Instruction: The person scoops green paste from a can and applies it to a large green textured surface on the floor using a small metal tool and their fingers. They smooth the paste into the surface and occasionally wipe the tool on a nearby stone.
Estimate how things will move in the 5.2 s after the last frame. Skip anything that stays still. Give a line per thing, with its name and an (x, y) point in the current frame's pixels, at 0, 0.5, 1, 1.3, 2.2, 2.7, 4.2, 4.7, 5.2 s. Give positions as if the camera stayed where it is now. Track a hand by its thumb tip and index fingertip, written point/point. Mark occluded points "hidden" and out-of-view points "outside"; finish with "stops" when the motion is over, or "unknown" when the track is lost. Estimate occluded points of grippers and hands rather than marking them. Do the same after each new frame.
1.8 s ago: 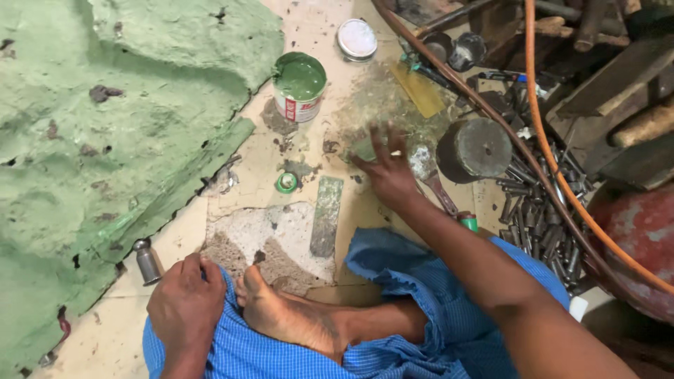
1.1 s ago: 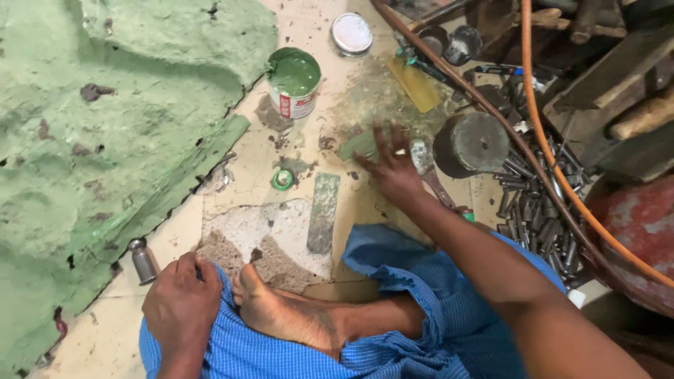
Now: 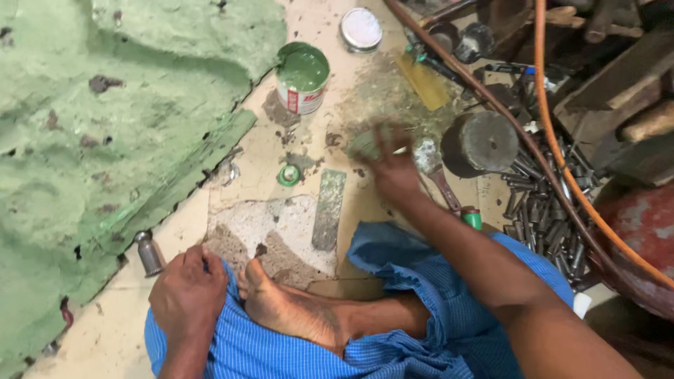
flat paste-stained metal scraper strip: (329, 210) (329, 210) (329, 210) (329, 210) (329, 210) (329, 210) (380, 202) (393, 209) (383, 202)
left hand: (206, 250)/(201, 259) (206, 251)/(201, 259) (204, 248)/(201, 254) (205, 248)/(200, 254) (207, 246)/(203, 254) (209, 247)/(205, 255) (223, 250)/(218, 256) stops
right hand: (382, 152)/(350, 145) (381, 163)/(369, 144) (404, 160)/(373, 147) (395, 150)/(389, 125) (391, 149)/(368, 128) (385, 173)/(372, 150) (399, 200)/(408, 173) (440, 209)/(426, 177) (398, 210)/(395, 176)

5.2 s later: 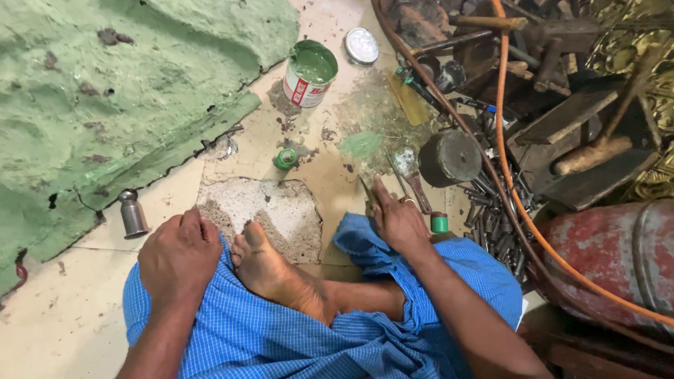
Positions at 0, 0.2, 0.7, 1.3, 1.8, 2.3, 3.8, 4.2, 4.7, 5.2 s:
flat paste-stained metal scraper strip: (368, 195) (360, 187) (350, 182) (340, 148) (350, 171) (371, 188) (383, 193) stops
left hand: (203, 219)/(196, 229) (201, 218)/(195, 227) (200, 218)/(197, 228) (199, 217)/(195, 221) (198, 217)/(194, 228) (207, 219)/(202, 229) (205, 224)/(197, 227) (207, 224)/(200, 227) (216, 227)/(209, 233) (213, 210)/(211, 204)
right hand: (376, 208)/(376, 176) (367, 198)/(372, 167) (357, 189)/(362, 158) (355, 155)/(356, 126) (354, 171)/(354, 144) (373, 176)/(375, 148) (366, 178)/(372, 148) (367, 178)/(365, 152) (378, 166)/(377, 132) (273, 195)/(259, 145)

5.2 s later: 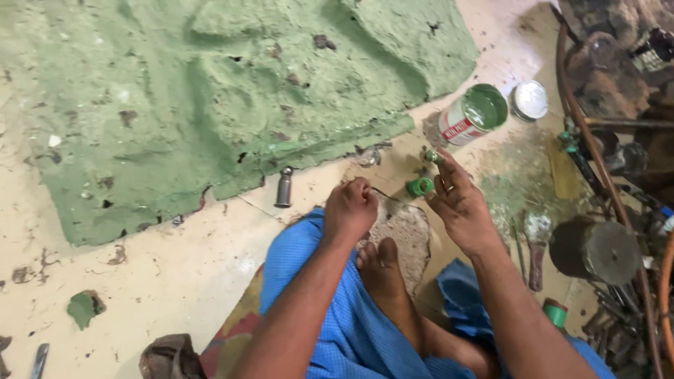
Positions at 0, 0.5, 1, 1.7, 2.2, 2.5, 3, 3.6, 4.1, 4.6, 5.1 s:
left hand: (370, 191)/(367, 186) (359, 182)/(356, 173) (272, 193)/(274, 180) (250, 227)/(239, 207) stops
right hand: (428, 201)/(437, 155) (390, 184)/(389, 146) (363, 180)/(348, 144) (299, 154)/(255, 147) (290, 158)/(253, 156) (297, 151)/(255, 152) (293, 145)/(260, 145) (289, 145)/(255, 149) (283, 168)/(252, 161) (293, 168)/(254, 168) (301, 167)/(261, 164)

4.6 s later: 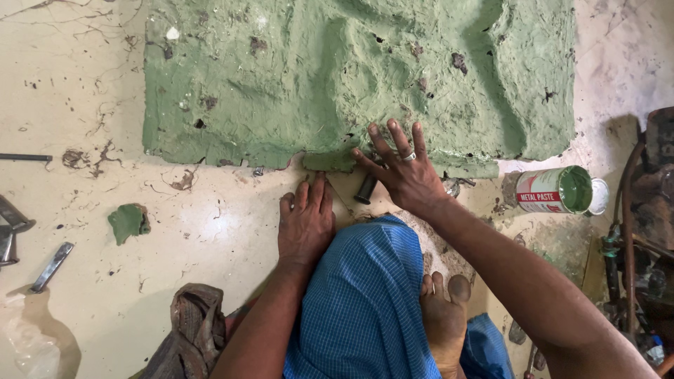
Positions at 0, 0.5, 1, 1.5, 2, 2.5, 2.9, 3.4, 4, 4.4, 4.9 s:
right hand: (386, 167)/(354, 152) (398, 171)/(364, 151) (393, 172)/(359, 158) (382, 165)/(348, 149) (391, 160)/(360, 141) (398, 154)/(363, 137) (416, 158)/(372, 140) (406, 165)/(364, 147) (394, 176)/(360, 156) (390, 176)/(356, 157) (413, 164)/(369, 141)

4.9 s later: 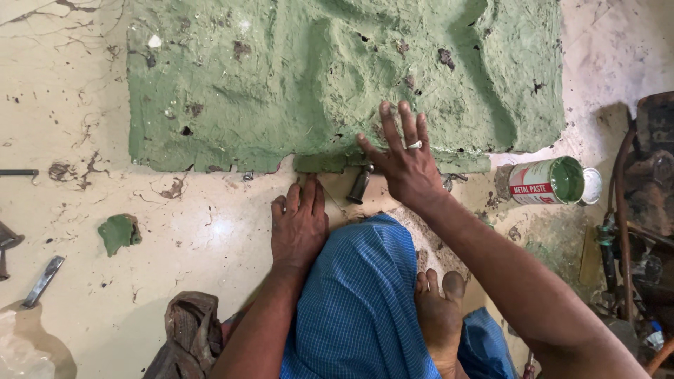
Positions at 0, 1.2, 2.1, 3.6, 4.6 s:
left hand: (318, 209)/(316, 185) (319, 213)/(315, 185) (318, 213)/(313, 187) (301, 209)/(308, 189) (305, 208)/(307, 193)
right hand: (403, 161)/(358, 139) (401, 136)/(376, 121) (426, 130)/(386, 115) (522, 283)/(547, 268) (533, 262)/(539, 249)

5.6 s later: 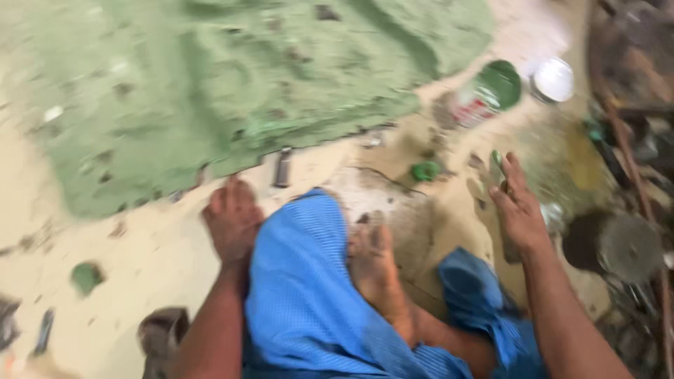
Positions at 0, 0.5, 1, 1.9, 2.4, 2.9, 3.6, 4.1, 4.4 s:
right hand: (494, 192)/(502, 161) (291, 176)/(264, 153) (293, 153)/(251, 158) (288, 168)/(256, 151) (272, 159)/(257, 147) (282, 163)/(252, 153) (284, 163)/(248, 160) stops

